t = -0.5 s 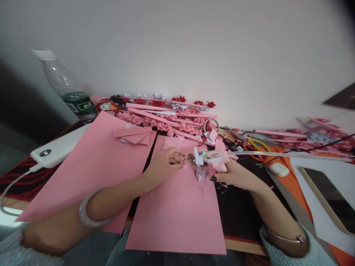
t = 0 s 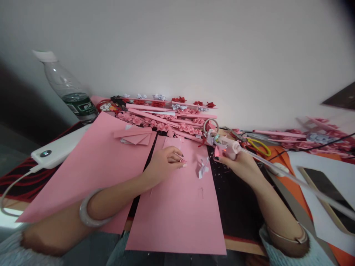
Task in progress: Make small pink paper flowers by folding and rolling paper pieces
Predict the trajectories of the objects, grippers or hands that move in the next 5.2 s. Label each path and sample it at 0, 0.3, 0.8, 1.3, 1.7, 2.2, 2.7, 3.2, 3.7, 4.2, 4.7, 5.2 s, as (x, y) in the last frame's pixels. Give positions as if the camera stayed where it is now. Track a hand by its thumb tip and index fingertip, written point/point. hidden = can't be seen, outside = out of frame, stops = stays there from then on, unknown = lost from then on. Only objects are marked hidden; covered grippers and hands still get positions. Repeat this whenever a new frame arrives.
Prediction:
pink hot glue gun: (226, 145) (228, 141) (232, 140) (234, 145) stops
small pink paper flower: (183, 161) (183, 161) (184, 162) (187, 167) (190, 172) (190, 174) (190, 175) (191, 170) stops
left hand: (185, 165)/(182, 158) (185, 164)/(181, 158) (186, 165)/(182, 158) (188, 170)/(185, 163) (191, 177)/(188, 167) (191, 180)/(190, 168) (191, 180)/(189, 168) (192, 176)/(191, 166) (193, 172)/(195, 170) (192, 170)/(197, 168) (193, 169)/(198, 171) (193, 173)/(196, 169)
right hand: (218, 156)/(219, 146) (229, 150)/(232, 139) (238, 149)/(235, 137) (233, 147)/(231, 140) (202, 176)/(196, 170) (199, 179)/(192, 176) (198, 177)/(193, 177) (200, 172)/(197, 170) stops

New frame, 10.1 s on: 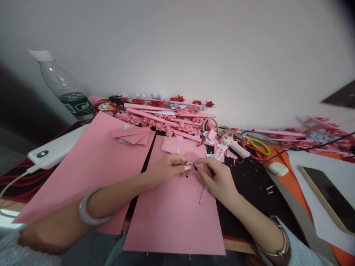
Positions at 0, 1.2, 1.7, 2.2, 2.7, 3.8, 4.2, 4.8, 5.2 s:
small pink paper flower: (190, 166) (188, 173) (188, 167) (188, 165) (186, 163) (187, 165) (190, 168) stops
left hand: (192, 167)/(195, 167) (192, 177)/(190, 175) (192, 171)/(191, 169) (190, 169)/(191, 165) (189, 167)/(189, 164) (191, 166)/(190, 166) (191, 171)/(192, 168) (189, 170)/(194, 172) (190, 172)/(194, 169)
right hand: (202, 168)/(195, 163) (196, 174)/(190, 171) (201, 170)/(194, 166) (201, 169)/(196, 164) (204, 166)/(197, 166) (201, 169)/(198, 170) (198, 173)/(194, 171) stops

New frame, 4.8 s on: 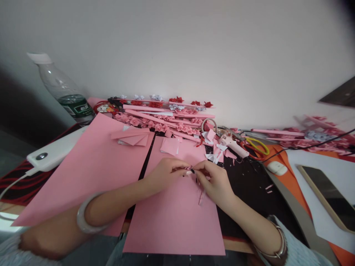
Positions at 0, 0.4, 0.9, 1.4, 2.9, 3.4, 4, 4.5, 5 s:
right hand: (197, 170)/(194, 172) (197, 171)/(193, 170) (196, 170)/(195, 171) (196, 169)/(198, 175) (194, 169)/(199, 174) (201, 160)/(204, 166) (195, 171)/(195, 172) (195, 169)/(198, 175) (192, 168)/(198, 174)

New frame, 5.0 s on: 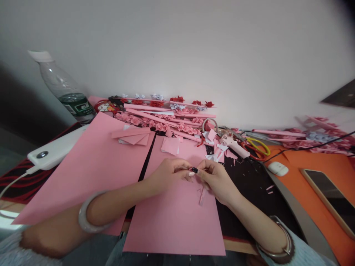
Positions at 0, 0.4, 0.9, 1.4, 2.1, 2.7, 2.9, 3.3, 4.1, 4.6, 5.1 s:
left hand: (193, 173)/(194, 174) (194, 173)/(197, 171) (192, 174)/(196, 171) (192, 172)/(194, 167) (192, 172)/(194, 166) (194, 177)/(195, 167) (194, 174)/(197, 167) (194, 173)/(196, 166) (191, 171)/(194, 164) stops
right hand: (193, 168)/(199, 174) (196, 165)/(201, 173) (195, 166)/(200, 173) (197, 163)/(201, 173) (200, 162)/(202, 168) (198, 167)/(200, 171) (199, 166)/(200, 171) (199, 166)/(200, 170) (195, 170)/(195, 167) stops

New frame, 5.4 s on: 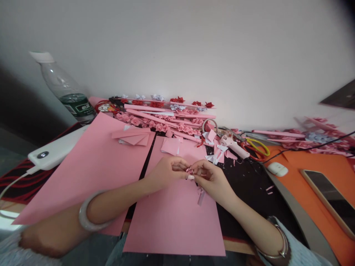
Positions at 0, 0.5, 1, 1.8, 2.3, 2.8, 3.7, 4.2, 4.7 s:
left hand: (192, 178)/(192, 170) (192, 181)/(191, 173) (191, 177)/(189, 170) (192, 181)/(188, 172) (191, 180)/(187, 172) (193, 179)/(190, 173) (192, 177)/(192, 173) (191, 181)/(188, 179) (192, 179)/(190, 178)
right hand: (191, 175)/(191, 171) (191, 176)/(192, 173) (196, 172)/(193, 169) (192, 171)/(197, 176) (191, 172)/(199, 176) (192, 171)/(198, 177) (200, 168)/(198, 171) (194, 174)/(196, 179) (194, 173)/(196, 177)

